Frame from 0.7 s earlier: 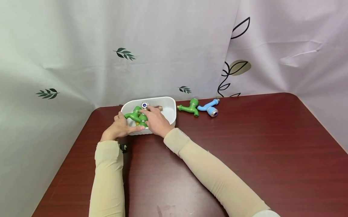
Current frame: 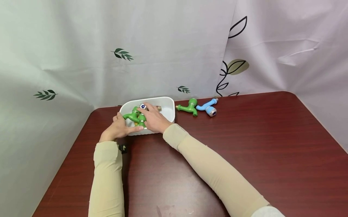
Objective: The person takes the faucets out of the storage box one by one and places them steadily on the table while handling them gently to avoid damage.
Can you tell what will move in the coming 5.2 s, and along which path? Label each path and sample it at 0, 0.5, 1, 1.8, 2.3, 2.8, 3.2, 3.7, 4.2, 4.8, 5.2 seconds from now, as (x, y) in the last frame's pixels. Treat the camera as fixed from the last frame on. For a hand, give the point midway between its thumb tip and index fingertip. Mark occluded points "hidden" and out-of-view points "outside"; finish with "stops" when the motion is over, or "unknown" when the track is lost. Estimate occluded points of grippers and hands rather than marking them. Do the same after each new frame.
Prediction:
green faucet: (141, 120) (141, 120) (142, 121) (152, 119) (154, 112) (160, 108) (168, 104) (180, 100) (194, 99) (211, 95) (218, 95)
right hand: (138, 115) (138, 117) (138, 119) (150, 114) (153, 107) (160, 103) (169, 100) (182, 97) (197, 96) (215, 93) (222, 94)

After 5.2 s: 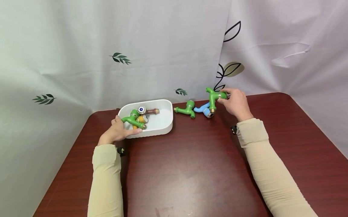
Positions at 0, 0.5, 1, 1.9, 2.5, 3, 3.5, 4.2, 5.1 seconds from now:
green faucet: (215, 97) (220, 100) (223, 104) (223, 107) stops
right hand: (219, 95) (225, 99) (227, 102) (229, 105) (229, 105) (229, 105) (230, 101) (224, 93) (207, 93)

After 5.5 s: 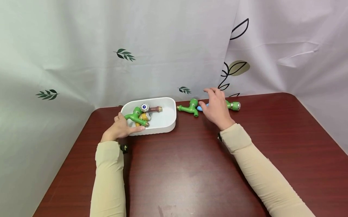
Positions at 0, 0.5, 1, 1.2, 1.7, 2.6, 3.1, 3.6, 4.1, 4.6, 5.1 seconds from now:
right hand: (200, 96) (184, 100) (168, 106) (164, 108) (153, 111) (141, 115) (138, 110) (136, 114) (138, 114) (142, 115) (143, 114)

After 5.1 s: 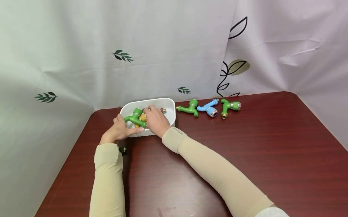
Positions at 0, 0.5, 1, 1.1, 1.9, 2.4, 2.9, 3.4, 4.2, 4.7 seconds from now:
brown faucet: (155, 110) (152, 111) (154, 109) (155, 108) (157, 107) (163, 106) (173, 106) (180, 107) (184, 110) (185, 115)
right hand: (142, 115) (143, 116) (146, 112) (147, 111) (155, 109) (163, 110) (176, 109) (184, 111) (190, 115) (191, 119)

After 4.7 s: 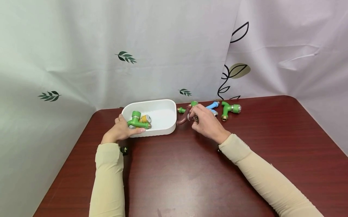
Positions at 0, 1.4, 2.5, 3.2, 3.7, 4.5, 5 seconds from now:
brown faucet: (186, 116) (186, 127) (187, 129) (188, 129) (186, 126) stops
right hand: (192, 120) (190, 129) (190, 130) (191, 130) (185, 123) (165, 116) (153, 116)

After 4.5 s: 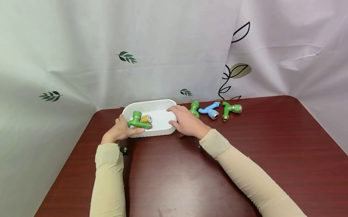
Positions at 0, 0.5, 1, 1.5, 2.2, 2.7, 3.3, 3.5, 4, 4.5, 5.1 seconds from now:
right hand: (165, 116) (154, 116) (146, 117) (140, 118) (136, 118) (136, 122) (139, 123) (140, 123) (141, 123) (142, 123) (143, 118)

